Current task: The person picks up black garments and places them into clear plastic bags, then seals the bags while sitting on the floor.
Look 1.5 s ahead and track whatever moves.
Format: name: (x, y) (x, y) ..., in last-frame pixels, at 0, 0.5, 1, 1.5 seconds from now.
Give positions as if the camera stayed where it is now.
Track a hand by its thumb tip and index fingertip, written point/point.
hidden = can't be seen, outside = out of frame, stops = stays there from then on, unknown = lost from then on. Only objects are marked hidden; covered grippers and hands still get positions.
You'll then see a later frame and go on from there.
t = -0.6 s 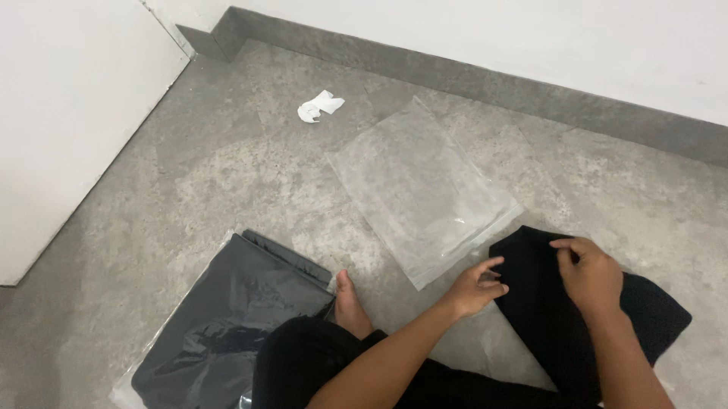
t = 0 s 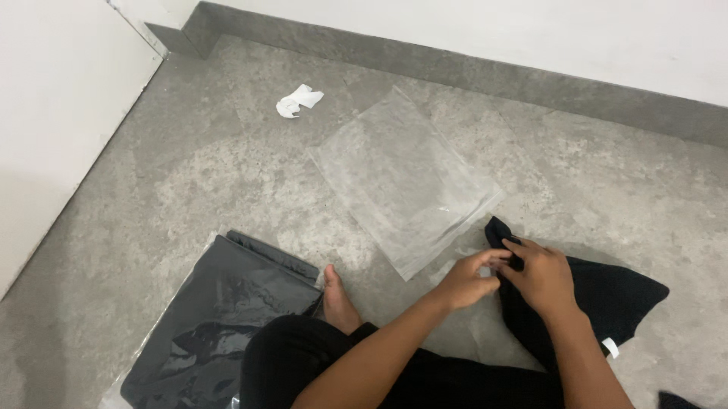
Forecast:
left hand: (498, 280)/(509, 251) (439, 256)/(436, 238) (436, 253)/(435, 252) (450, 245)/(448, 246)
right hand: (500, 265)/(503, 240) (524, 251)/(519, 240) (529, 247)/(525, 238) (520, 246)/(514, 238)

